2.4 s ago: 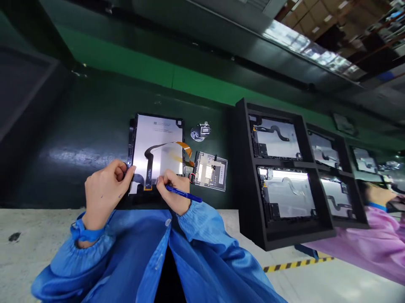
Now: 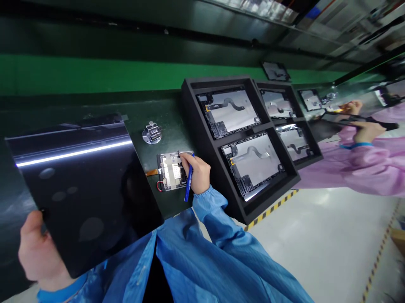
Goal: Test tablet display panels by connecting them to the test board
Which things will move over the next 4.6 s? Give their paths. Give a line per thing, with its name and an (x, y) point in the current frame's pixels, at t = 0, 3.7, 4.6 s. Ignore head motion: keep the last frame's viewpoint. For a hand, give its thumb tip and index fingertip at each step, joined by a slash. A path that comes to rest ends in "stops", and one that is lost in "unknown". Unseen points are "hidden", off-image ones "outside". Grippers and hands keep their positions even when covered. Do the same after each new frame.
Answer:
blue marker pen: (189, 178) (213, 146) (157, 151)
right hand: (182, 157)/(178, 155) (180, 117)/(173, 130) (123, 197)/(112, 117)

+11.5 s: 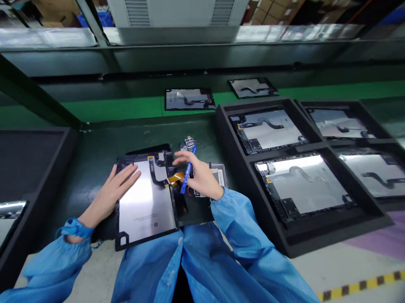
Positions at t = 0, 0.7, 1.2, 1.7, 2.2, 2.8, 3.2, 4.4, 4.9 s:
tablet display panel: (146, 200) (149, 194) (150, 195) (72, 187) outside outside (16, 165) stops
blue marker pen: (189, 170) (182, 180) (197, 168) (193, 156) (201, 159) (206, 159) (206, 161) (210, 184) (203, 184)
orange flex cable: (177, 177) (167, 182) (179, 167) (171, 178) (171, 178) (171, 178) (171, 178) (182, 175) (170, 177)
left hand: (124, 186)/(139, 172) (164, 184)/(163, 187) (133, 179)/(138, 181) unknown
right hand: (179, 175)/(176, 155) (168, 181)/(174, 178) (182, 162)/(183, 155) (191, 153)/(184, 139) (192, 155)/(189, 141) (197, 154)/(194, 143) (196, 156)/(192, 146) (184, 177)/(193, 182) (188, 174)/(193, 178)

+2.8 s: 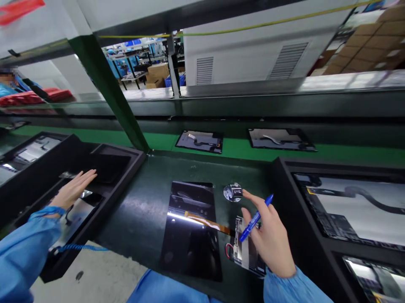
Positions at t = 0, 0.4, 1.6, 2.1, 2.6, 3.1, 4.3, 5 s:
tablet display panel: (101, 168) (116, 172) stops
blue marker pen: (256, 219) (256, 221) (261, 258) (248, 250) (238, 239) (233, 211) outside (234, 270)
orange flex cable: (209, 223) (209, 223) (223, 227) (208, 222) hidden hidden (206, 223) (206, 223)
left hand: (88, 184)/(98, 181) (98, 180)/(103, 171) (215, 219)/(212, 224) (188, 137)/(184, 137) (209, 137)/(203, 131) (265, 146)/(256, 138) unknown
right hand: (244, 208)/(242, 193) (243, 209)/(240, 196) (229, 233)/(237, 243) (230, 228)/(235, 236) (219, 223)/(226, 229) (216, 219)/(222, 223) outside (209, 252)/(207, 244)

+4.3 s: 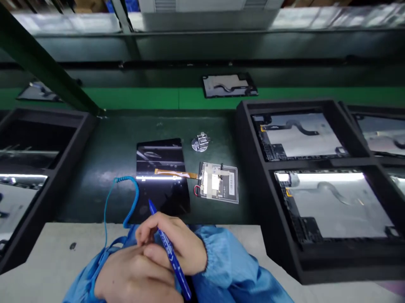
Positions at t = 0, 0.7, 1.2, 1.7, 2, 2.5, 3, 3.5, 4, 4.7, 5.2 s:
tablet display panel: (162, 178) (162, 178) (159, 182) (103, 184) (142, 182) (160, 176) stops
blue marker pen: (170, 250) (199, 203) (219, 173) (230, 174) (226, 177) (213, 177) (198, 183) (198, 185) (198, 188) stops
orange flex cable: (176, 173) (176, 173) (198, 156) (199, 169) (201, 170) (194, 167) (177, 177) (178, 182) (179, 186) stops
right hand: (143, 257)/(142, 246) (178, 196)/(175, 190) (198, 165)/(199, 163) (211, 159)/(207, 162) (206, 164)/(204, 163) (193, 168)/(190, 171) (175, 177)/(177, 180) (176, 181)/(179, 186) (175, 186)/(180, 190) stops

